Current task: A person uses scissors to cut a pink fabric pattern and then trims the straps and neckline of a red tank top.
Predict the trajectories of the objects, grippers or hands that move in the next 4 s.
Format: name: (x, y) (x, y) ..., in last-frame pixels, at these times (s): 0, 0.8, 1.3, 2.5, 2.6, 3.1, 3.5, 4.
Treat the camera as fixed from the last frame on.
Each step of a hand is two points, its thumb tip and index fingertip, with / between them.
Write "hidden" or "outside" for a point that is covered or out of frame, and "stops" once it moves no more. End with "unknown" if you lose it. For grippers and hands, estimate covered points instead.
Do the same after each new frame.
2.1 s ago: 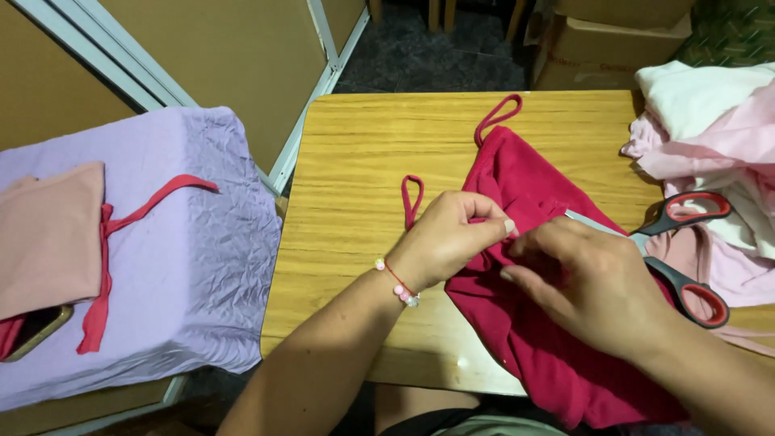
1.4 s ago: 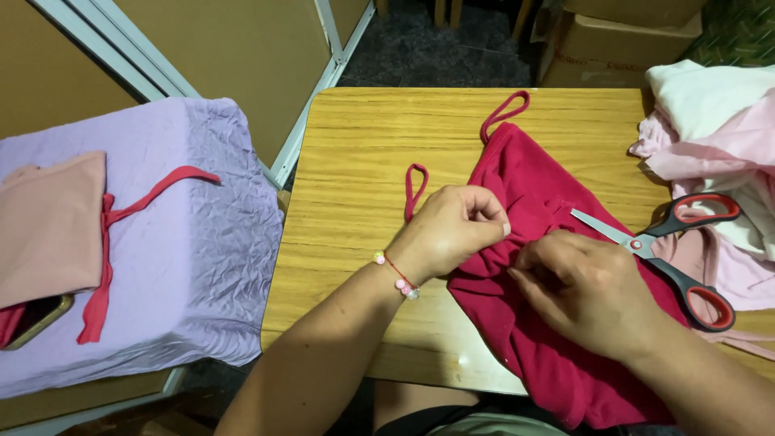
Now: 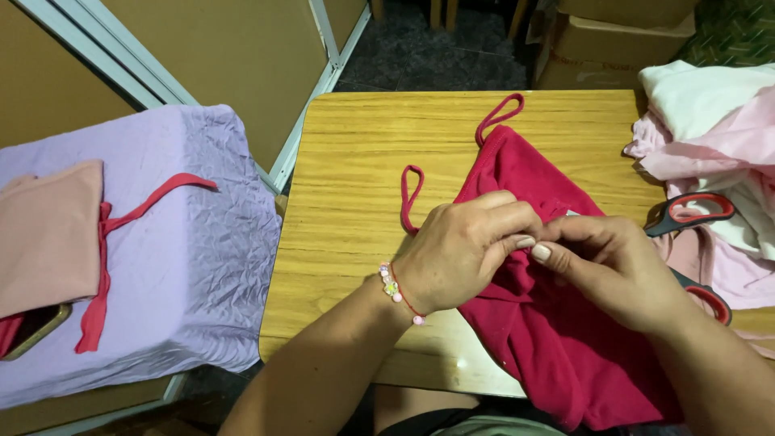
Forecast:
left hand: (527, 237)/(532, 239) (486, 220)/(491, 216) (478, 214)/(495, 212) (472, 202)/(458, 194) (476, 206)/(489, 195) (500, 207)/(496, 204) (498, 220)/(480, 222) (494, 210)/(512, 222)
right hand: (534, 252)/(533, 265) (549, 250)/(552, 242) (568, 254)/(557, 248) (582, 224)/(578, 228) (581, 223)/(577, 228) (570, 230)/(566, 231) (561, 235)/(557, 236) (551, 242)/(548, 244)

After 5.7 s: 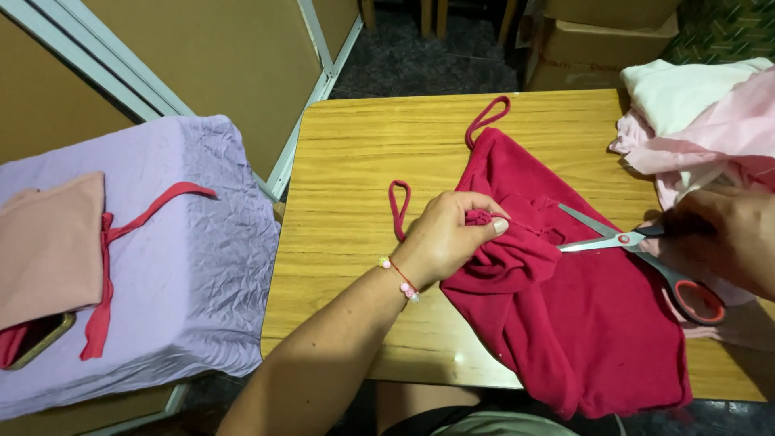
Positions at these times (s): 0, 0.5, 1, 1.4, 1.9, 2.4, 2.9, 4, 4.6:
scissors with black and red handles: (632, 241) (632, 256) (631, 271) (631, 285) (621, 282) (611, 279) (590, 269) (617, 271) (622, 276)
left hand: (504, 227)/(505, 227) (502, 229)/(507, 219) (509, 232)/(512, 229) (512, 232)/(520, 229) (514, 234)/(515, 228) (514, 245)/(523, 199) (513, 259)/(529, 195) (518, 234)/(521, 237) (518, 244)/(520, 239)

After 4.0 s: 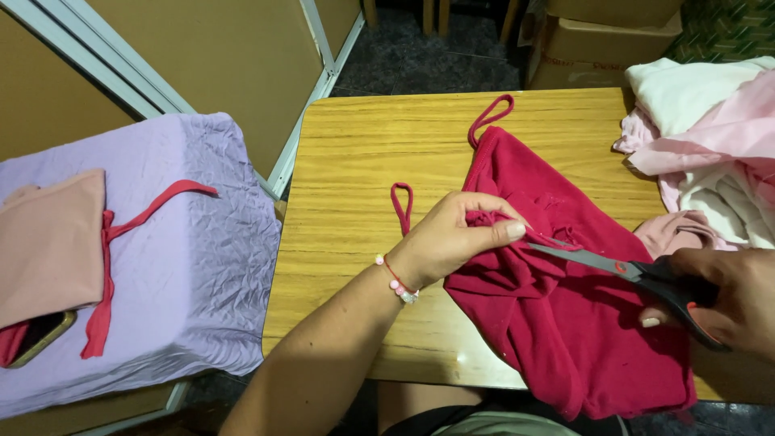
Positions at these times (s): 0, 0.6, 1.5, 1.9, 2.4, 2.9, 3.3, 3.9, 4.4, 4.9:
scissors with black and red handles: (625, 269) (630, 274) (620, 276) (617, 269) (619, 272) (619, 267) (611, 269) (605, 268) stops
left hand: (525, 231)/(528, 233) (525, 241)/(527, 236) (531, 247)/(529, 236) (531, 246)/(532, 235) (531, 247)/(531, 238) (528, 248)/(530, 237) (533, 248)/(526, 241) (536, 252)/(530, 241) (531, 249)/(530, 238) (536, 255)/(537, 241)
right hand: (643, 322)/(655, 292) (646, 326)/(662, 302) (636, 330)/(656, 299) (627, 320)/(657, 293) (631, 323)/(653, 291) (631, 318)/(671, 301) (621, 322)/(645, 290) (615, 320)/(636, 288) (616, 310)/(645, 280) (613, 309)/(640, 283)

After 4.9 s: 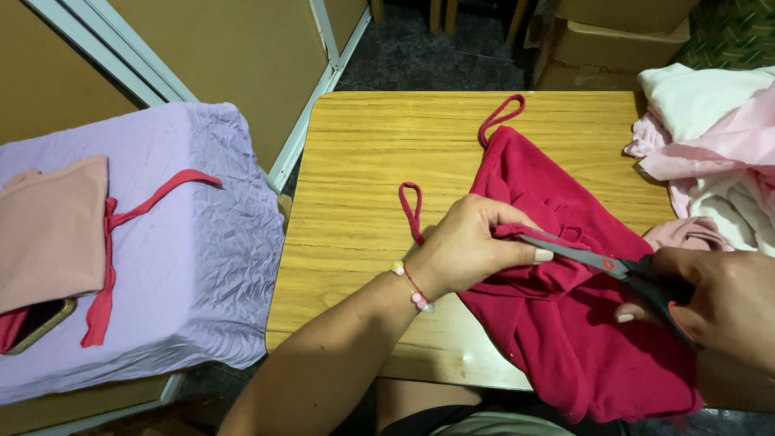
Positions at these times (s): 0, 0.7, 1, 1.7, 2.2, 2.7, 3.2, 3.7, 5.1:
red tank top: (570, 285) (568, 285) (570, 286) (570, 286) (570, 286) (571, 285) (568, 285) (569, 286) (554, 266)
scissors with black and red handles: (613, 266) (622, 265) (634, 269) (624, 264) (625, 266) (619, 262) (602, 259) (584, 257) (634, 178)
left hand: (547, 256)/(547, 243) (539, 248)/(548, 230) (540, 240)/(542, 237) (536, 239)/(547, 224) (527, 246)/(553, 229) (542, 247)/(547, 232) (545, 253)/(549, 239) (540, 256)/(548, 243) (420, 173)/(445, 183)
right hand: (619, 314)/(647, 289) (627, 315)/(657, 288) (637, 317)/(663, 290) (628, 318)/(657, 283) (630, 313)/(669, 295) (620, 314)/(656, 284) (603, 311)/(638, 280) (588, 315)/(619, 280) (588, 265)/(589, 252)

